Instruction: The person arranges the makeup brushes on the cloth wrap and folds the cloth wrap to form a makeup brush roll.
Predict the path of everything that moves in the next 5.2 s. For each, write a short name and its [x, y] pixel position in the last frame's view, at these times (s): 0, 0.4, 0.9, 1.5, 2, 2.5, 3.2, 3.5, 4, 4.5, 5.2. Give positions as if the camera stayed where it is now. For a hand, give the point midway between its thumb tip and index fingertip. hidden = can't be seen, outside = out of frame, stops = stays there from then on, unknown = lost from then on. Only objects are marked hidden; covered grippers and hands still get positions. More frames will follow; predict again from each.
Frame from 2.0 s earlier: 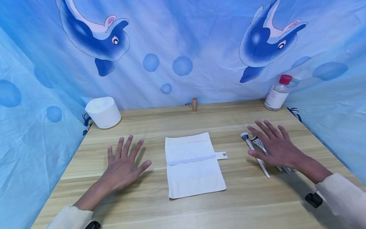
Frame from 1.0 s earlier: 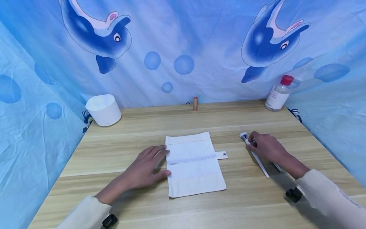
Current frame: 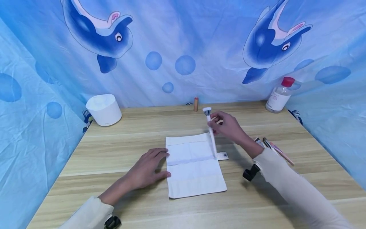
large white round-headed brush: [212, 134] [190, 131] [176, 140] [175, 162] stops
silver wide flat brush: [260, 144] [260, 144] [260, 144] [260, 144] [260, 144] [255, 147] [252, 149] [242, 135] [213, 130] [191, 136] [183, 155]
right hand: [206, 122] [189, 118] [173, 127] [171, 152] [211, 137] unknown

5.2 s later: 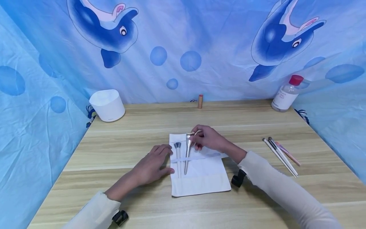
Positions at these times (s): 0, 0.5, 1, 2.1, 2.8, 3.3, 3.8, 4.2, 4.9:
silver wide flat brush: [188, 154] [189, 163] stops
small white eye brush: [280, 158] [280, 158] hidden [254, 131] [210, 125] [199, 142] [197, 161] stops
right hand: [187, 138] [190, 148] [252, 136] [250, 116] [209, 112] [197, 131] [198, 150] [242, 136] [270, 147]

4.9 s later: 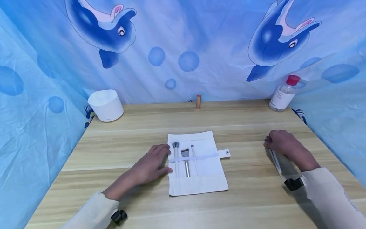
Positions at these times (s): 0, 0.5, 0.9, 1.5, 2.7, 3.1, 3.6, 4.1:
white dark-tipped blending brush: hidden [268, 152] [252, 137] [217, 130] [203, 161] stops
thin silver detail brush: [274, 158] [262, 156] [262, 156] [262, 156] [262, 156] [262, 156] [266, 157] [250, 137]
right hand: [267, 147] [257, 145] [244, 126] [214, 112] [202, 143] [242, 133] [254, 144] [242, 121]

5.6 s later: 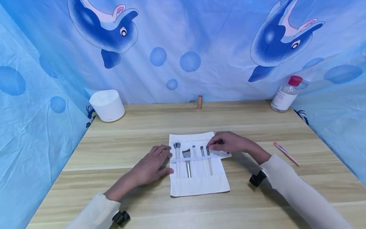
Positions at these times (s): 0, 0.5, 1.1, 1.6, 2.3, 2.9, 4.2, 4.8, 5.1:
white cloth brush wrap: [198, 164] [198, 164] [198, 164] [198, 164] [198, 164] [198, 164] [193, 151] stops
thin silver detail brush: [209, 160] [195, 141] stops
pink makeup brush: [287, 154] [287, 154] [274, 144] [231, 129] [213, 143] [216, 162] [197, 136] stops
right hand: [208, 148] [262, 140] [269, 144] [228, 125] [208, 137] [211, 154] [218, 162] [211, 163] [211, 163]

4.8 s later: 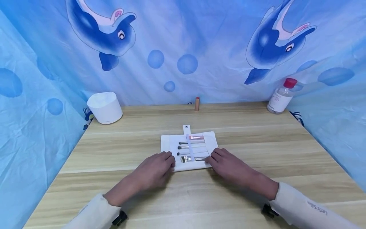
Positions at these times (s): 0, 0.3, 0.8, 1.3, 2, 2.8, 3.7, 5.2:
white cloth brush wrap: [190, 153] [190, 152] [189, 149] [190, 147] [189, 146] [189, 144] [187, 140] [187, 148]
left hand: [167, 171] [168, 167] [170, 158] [171, 162] [170, 152] [169, 149] [171, 139] [179, 149]
right hand: [208, 164] [208, 164] [208, 159] [205, 155] [204, 151] [205, 143] [198, 138] [189, 145]

